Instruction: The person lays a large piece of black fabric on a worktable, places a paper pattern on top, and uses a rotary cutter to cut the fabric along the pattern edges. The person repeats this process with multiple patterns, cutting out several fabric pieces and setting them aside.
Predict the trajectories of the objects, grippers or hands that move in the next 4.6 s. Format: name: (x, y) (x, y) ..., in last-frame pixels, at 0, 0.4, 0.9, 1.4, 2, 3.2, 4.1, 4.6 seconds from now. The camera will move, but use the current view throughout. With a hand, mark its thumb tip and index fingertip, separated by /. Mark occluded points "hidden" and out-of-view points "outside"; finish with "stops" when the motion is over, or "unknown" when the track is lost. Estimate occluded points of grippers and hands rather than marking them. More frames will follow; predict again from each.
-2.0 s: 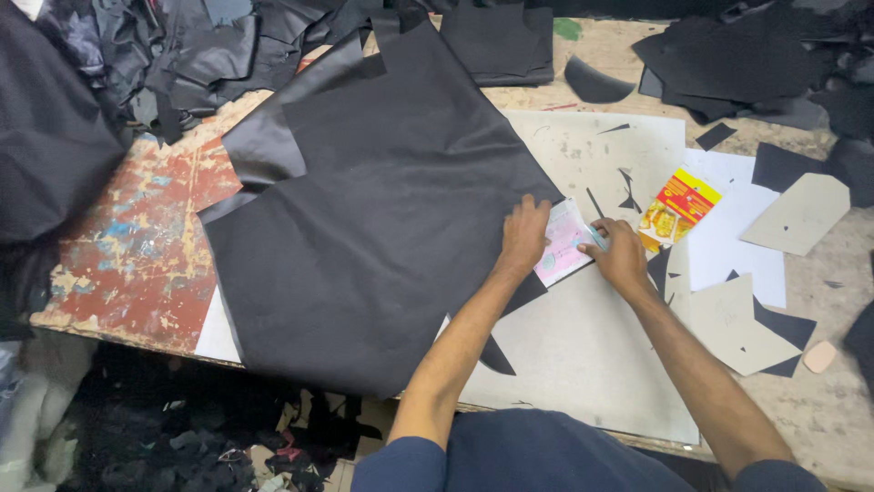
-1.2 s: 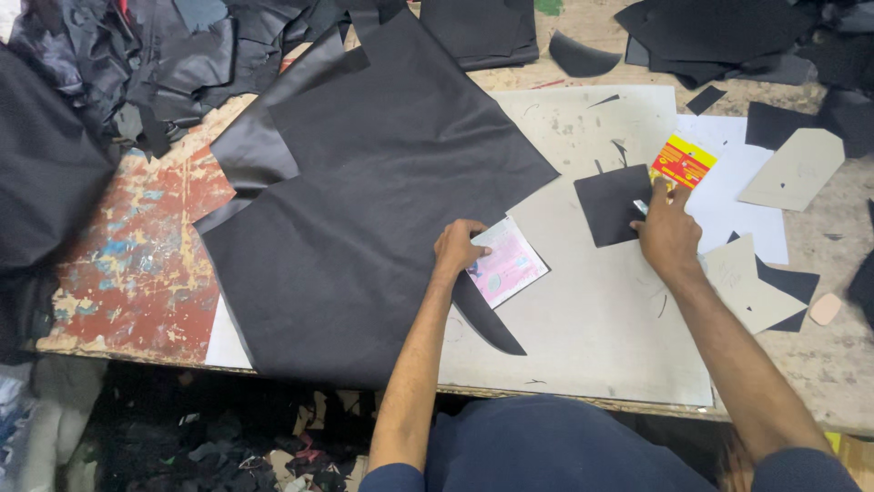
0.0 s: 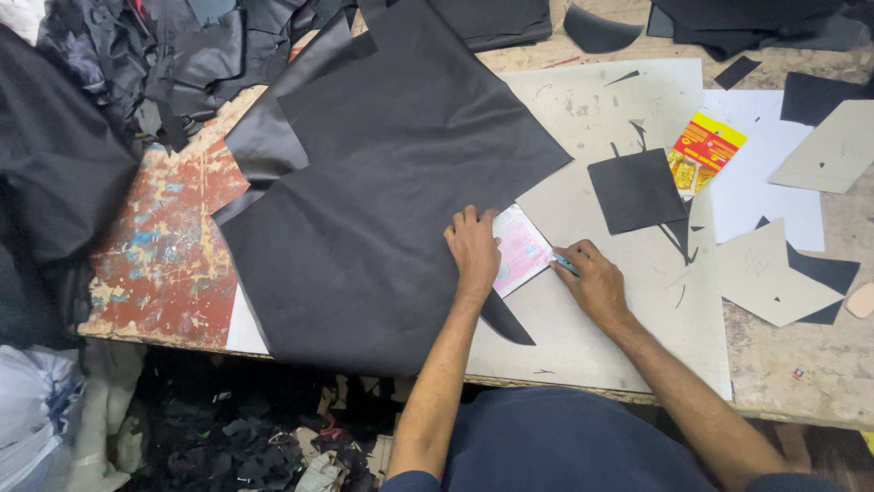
teal cutter knife: (565, 262) (568, 263) (573, 265) (588, 270) (595, 279) (486, 252) (526, 216) (506, 202)
left hand: (496, 240)/(494, 214) (519, 288)/(500, 233) (518, 286)/(498, 230) (519, 286)/(507, 236) (502, 275)/(513, 235) (506, 223)/(502, 213) (511, 268)/(507, 239) (517, 277)/(504, 253)
right hand: (553, 267)/(557, 255) (557, 265)/(557, 253) (560, 269)/(561, 250) (590, 280)/(584, 263) (582, 281)/(565, 268) (471, 255)/(470, 241) (529, 220)/(510, 212) (483, 237)/(470, 231)

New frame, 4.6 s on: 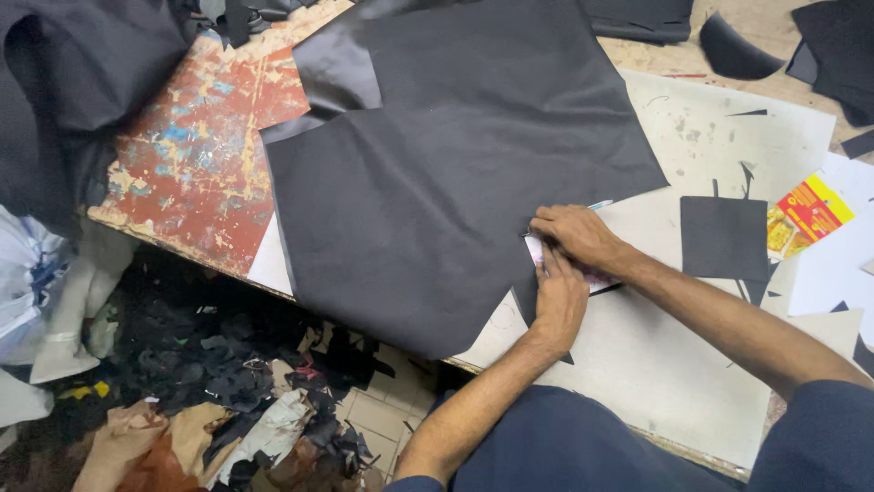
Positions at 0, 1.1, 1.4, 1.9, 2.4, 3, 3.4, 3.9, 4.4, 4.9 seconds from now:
pink printed square paper pattern: (560, 262) (493, 186) (495, 188) (492, 186) (491, 189) (492, 191) (489, 181) (826, 367) (834, 349) (834, 349)
teal cutter knife: (584, 209) (659, 264) stops
square black fabric piece: (724, 238) (724, 238) (724, 238) (707, 209) (688, 177) outside outside outside hidden hidden
square black fabric piece: hidden (553, 257) (571, 256) (690, 228) (673, 176) outside outside outside hidden hidden
left hand: (568, 288)/(562, 259) (481, 188)/(469, 183) (483, 190)/(469, 179) (482, 191)/(467, 179) (480, 193)/(465, 182) (479, 195)/(464, 184) (479, 185)/(470, 181) (683, 370)/(680, 340) (356, 313)/(341, 314) (347, 322)/(345, 316)
right hand: (547, 237)/(534, 228) (579, 260)/(596, 256) (588, 254)/(601, 234) (727, 232)/(771, 227) (715, 156)/(737, 121) (663, 49)/outside (709, 317)/(697, 297) (842, 379)/outside (681, 389)/(703, 361) (510, 403)/(502, 383)

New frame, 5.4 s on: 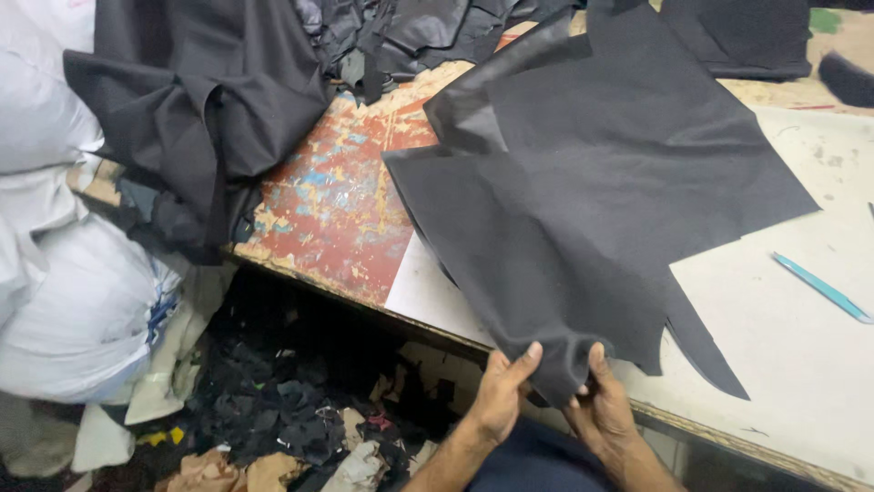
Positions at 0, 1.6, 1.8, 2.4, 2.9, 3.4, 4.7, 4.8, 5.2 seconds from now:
large black fabric sheet: (608, 191) (718, 2) (587, 86) (547, 157) (547, 159) (550, 161) (553, 167) (550, 168) (542, 175)
left hand: (536, 349)/(558, 351) outside (324, 18)/outside (468, 231)/(446, 228) (470, 245)/(454, 241) (461, 255)/(451, 255) (502, 127)/(452, 136) (494, 126)/(442, 139) (464, 132)/(437, 137)
right hand: (596, 348)/(564, 347) outside (867, 235)/(863, 236) (733, 339)/(752, 329) (715, 352)/(740, 352) (721, 350)/(732, 356) (711, 385)/(693, 354) (711, 385)/(696, 359) (727, 380)/(697, 351)

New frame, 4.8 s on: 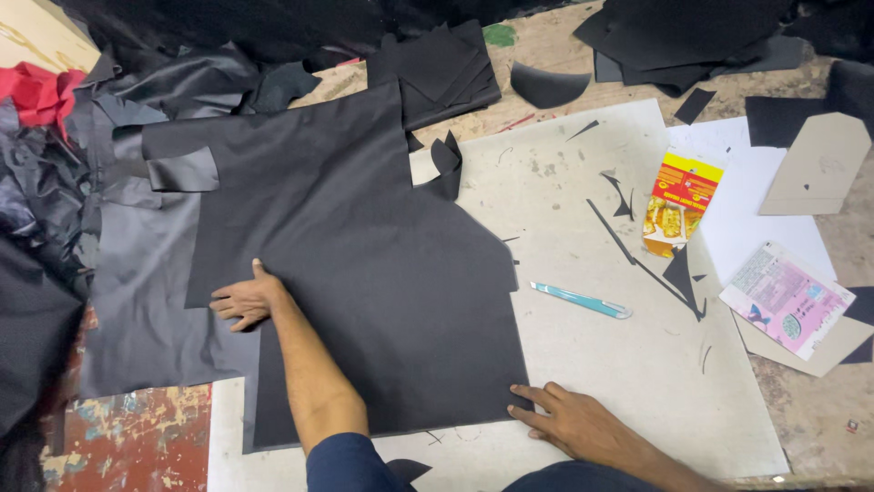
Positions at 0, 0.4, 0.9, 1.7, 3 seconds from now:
large black fabric sheet: (328, 271) (329, 275) (312, 262) stops
pink printed square paper pattern: (788, 299) (788, 299) (788, 299) (785, 296) (473, 377)
left hand: (254, 255)/(201, 296) (230, 272)/(203, 291) (423, 323)/(388, 294) (413, 460)/(383, 445) (457, 421)/(456, 349)
right hand: (531, 437)/(515, 412) (546, 420)/(513, 403) (534, 426)/(515, 404) (798, 322)/(835, 261) (531, 430)/(535, 407)

